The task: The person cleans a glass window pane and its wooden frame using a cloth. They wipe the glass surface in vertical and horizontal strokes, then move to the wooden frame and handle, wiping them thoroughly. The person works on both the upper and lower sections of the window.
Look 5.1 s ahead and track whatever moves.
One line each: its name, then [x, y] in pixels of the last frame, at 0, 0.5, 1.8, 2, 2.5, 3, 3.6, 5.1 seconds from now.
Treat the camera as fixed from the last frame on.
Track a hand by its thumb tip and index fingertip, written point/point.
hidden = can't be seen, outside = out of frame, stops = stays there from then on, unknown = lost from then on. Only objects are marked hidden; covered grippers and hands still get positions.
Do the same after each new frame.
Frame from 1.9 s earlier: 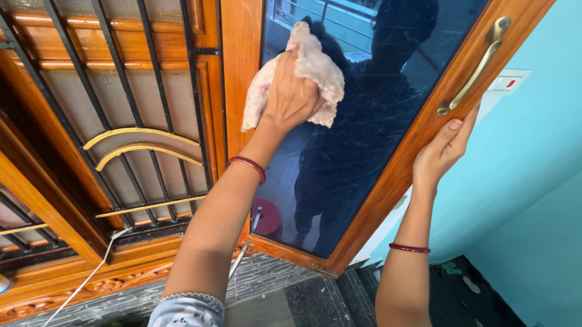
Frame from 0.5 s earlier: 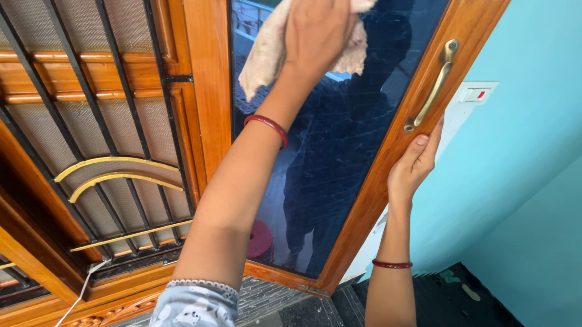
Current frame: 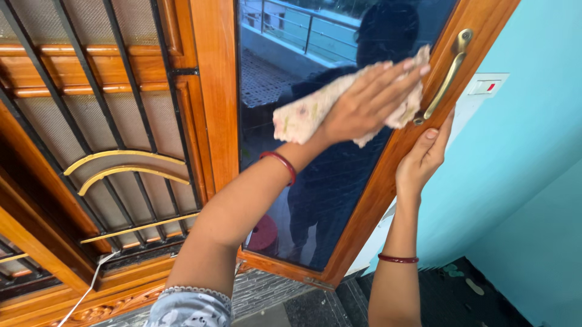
pale pink cleaning cloth: [350, 102] [292, 161] [229, 196] [239, 194] [278, 164] [337, 201] [323, 197] [287, 201]
left hand: [393, 99]/[412, 77] [319, 160]/[333, 148] [234, 188]/[210, 177] [249, 186]/[231, 169] [294, 156]/[286, 134] [370, 199]/[376, 187] [329, 206]/[349, 192] [298, 205]/[301, 188]
right hand: [434, 130]/[452, 107] [434, 130]/[454, 109] [432, 131]/[452, 111] [432, 130]/[452, 110] [433, 130]/[453, 111] [434, 132]/[455, 110] [440, 133]/[462, 112] [433, 139]/[457, 120]

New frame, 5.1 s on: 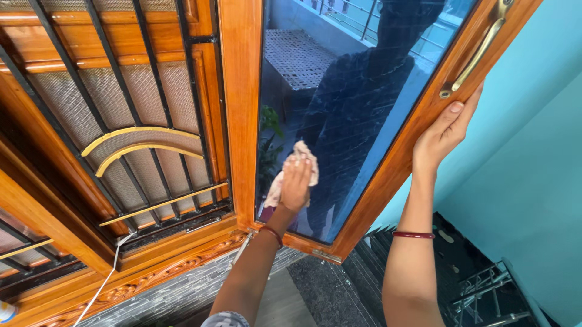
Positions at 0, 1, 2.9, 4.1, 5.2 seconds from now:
pale pink cleaning cloth: [293, 174] [310, 213] [221, 3] [231, 147] [403, 6]
left hand: [305, 178]/[307, 160] [329, 220]/[345, 216] outside [243, 146]/[237, 129] outside
right hand: [458, 103]/[482, 82] [457, 101]/[479, 78] [461, 96]/[482, 74] [456, 99]/[477, 77] [462, 94]/[465, 69]

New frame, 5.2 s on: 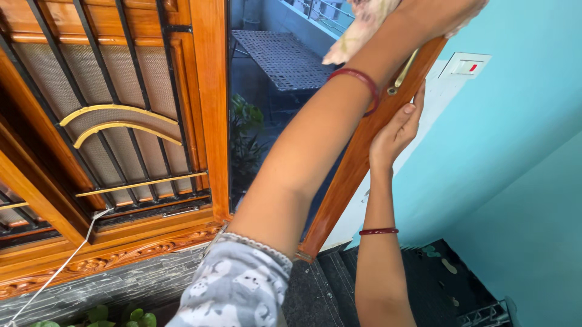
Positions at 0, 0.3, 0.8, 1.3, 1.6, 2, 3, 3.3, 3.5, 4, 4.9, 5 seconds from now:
pale pink cleaning cloth: [377, 20] [386, 33] [364, 95] [377, 172] [433, 140] [412, 75] [337, 203] [339, 223] [324, 193] [194, 142] [228, 150] [229, 160]
left hand: [473, 10]/[464, 11] [453, 21]/[455, 18] [370, 108]/[370, 83] [398, 146]/[387, 133] [388, 83]/[386, 66] [382, 77]/[397, 62] [378, 87]/[400, 62] [357, 153]/[359, 130] [345, 218]/[329, 182] [209, 154]/[171, 144] [248, 164]/[246, 155] [247, 173]/[246, 165]
right hand: [413, 105]/[424, 83] [416, 106]/[425, 82] [415, 109]/[419, 83] [387, 173]/[402, 142] [446, 128]/[473, 114] [417, 81]/[429, 35] [342, 201]/[336, 187] [344, 214]/[349, 196] [338, 208]/[351, 179] [413, 152]/[439, 136] [402, 143]/[398, 140] [403, 142]/[397, 144]

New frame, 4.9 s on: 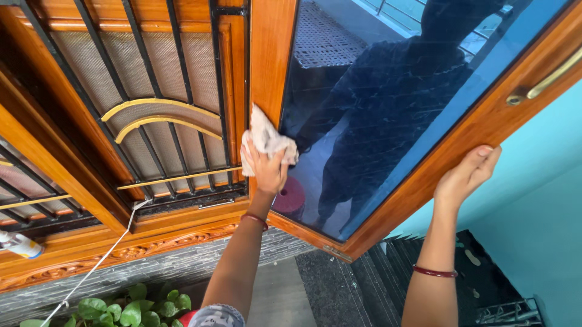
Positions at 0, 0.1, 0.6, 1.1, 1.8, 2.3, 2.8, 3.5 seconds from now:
pale pink cleaning cloth: [266, 144] [266, 154] [264, 179] [263, 201] [283, 163] [289, 163] [286, 172] [328, 168]
left hand: [287, 159]/[286, 149] [285, 168]/[285, 160] [281, 190]/[281, 184] [281, 211]/[276, 197] [295, 147]/[287, 124] [311, 142]/[284, 123] [300, 153]/[293, 131] [342, 156]/[351, 140]
right hand: [487, 149]/[476, 142] [488, 148]/[473, 148] [488, 150]/[472, 153] [485, 144]/[472, 141] [481, 139]/[464, 142] [479, 141]/[461, 145] [474, 142]/[460, 141] [475, 141]/[460, 139]

